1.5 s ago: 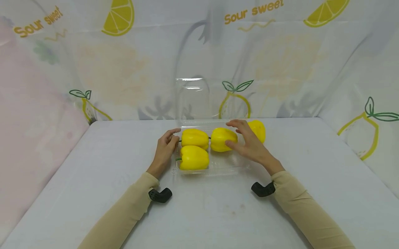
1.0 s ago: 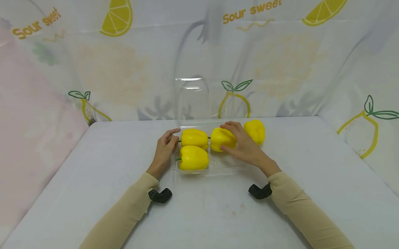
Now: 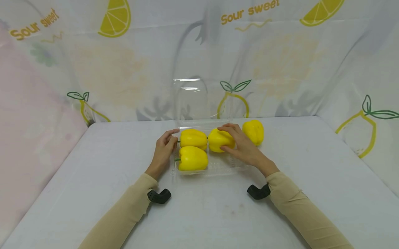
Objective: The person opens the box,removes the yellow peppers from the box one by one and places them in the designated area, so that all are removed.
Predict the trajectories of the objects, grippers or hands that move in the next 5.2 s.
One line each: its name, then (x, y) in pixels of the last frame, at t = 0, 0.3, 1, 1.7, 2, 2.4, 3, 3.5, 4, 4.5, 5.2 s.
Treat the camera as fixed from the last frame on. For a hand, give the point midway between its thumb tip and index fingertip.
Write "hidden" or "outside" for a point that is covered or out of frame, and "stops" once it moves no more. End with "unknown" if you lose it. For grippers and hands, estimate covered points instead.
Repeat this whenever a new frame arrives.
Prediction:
yellow bell pepper: (221, 140) (221, 139) (223, 136) (226, 132) (229, 130) (233, 128) (239, 125) (242, 124) (243, 123) (245, 124) (252, 122)
right hand: (216, 139) (216, 139) (219, 139) (223, 134) (227, 132) (231, 130) (237, 125) (241, 122) (241, 121) (243, 122) (251, 119)

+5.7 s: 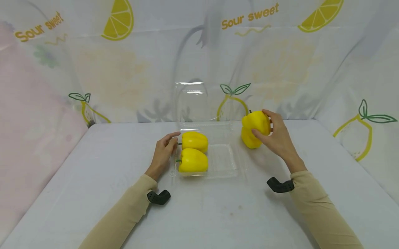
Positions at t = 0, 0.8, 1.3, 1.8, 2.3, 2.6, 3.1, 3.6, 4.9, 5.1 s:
yellow bell pepper: (257, 124) (262, 123) (266, 122) (269, 122) (273, 123) (274, 123) (275, 126) (274, 130) (272, 133) (272, 133)
right hand: (255, 121) (261, 119) (265, 118) (269, 117) (273, 118) (275, 118) (275, 121) (273, 125) stops

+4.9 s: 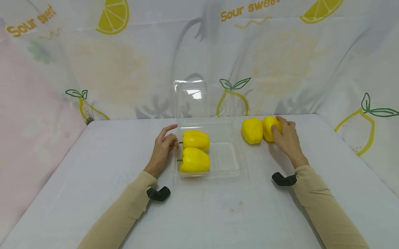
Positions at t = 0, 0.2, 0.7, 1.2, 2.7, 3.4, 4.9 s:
right hand: (274, 120) (274, 120) (275, 121) (278, 119) (264, 114) (246, 123) (224, 139)

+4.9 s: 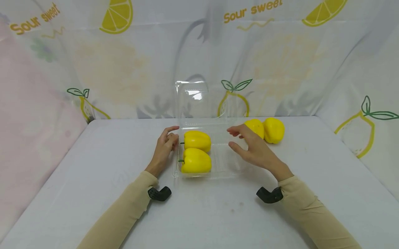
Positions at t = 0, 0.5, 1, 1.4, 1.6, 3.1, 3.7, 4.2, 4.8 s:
right hand: (226, 140) (219, 147) (214, 151) (210, 155) (207, 157) (195, 161) (196, 160) (198, 157) (201, 155)

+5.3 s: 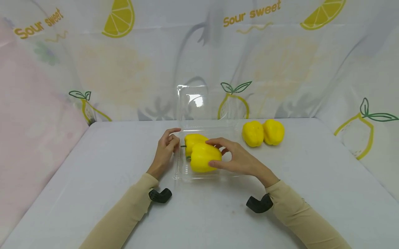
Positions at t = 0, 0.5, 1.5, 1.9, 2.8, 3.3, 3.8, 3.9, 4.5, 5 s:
yellow bell pepper: (206, 158) (208, 157) (217, 152) (219, 151) (227, 146) (230, 146) (232, 145) (232, 145) (234, 145) (237, 144)
right hand: (205, 154) (207, 154) (212, 151) (215, 150) (220, 143) (225, 142) (228, 142) (228, 142) (231, 141) (234, 139)

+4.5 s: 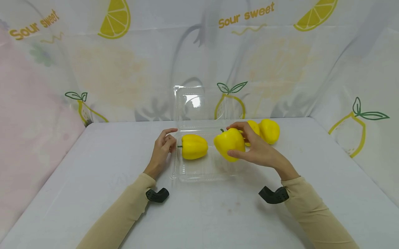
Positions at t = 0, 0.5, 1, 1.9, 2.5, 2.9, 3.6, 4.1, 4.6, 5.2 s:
yellow bell pepper: (230, 145) (233, 143) (238, 141) (246, 139) (251, 140) (255, 141) (260, 143) (260, 146) (260, 148) (261, 149)
right hand: (227, 140) (230, 139) (236, 136) (243, 133) (248, 135) (252, 136) (255, 138) (255, 140) (255, 142) (255, 144)

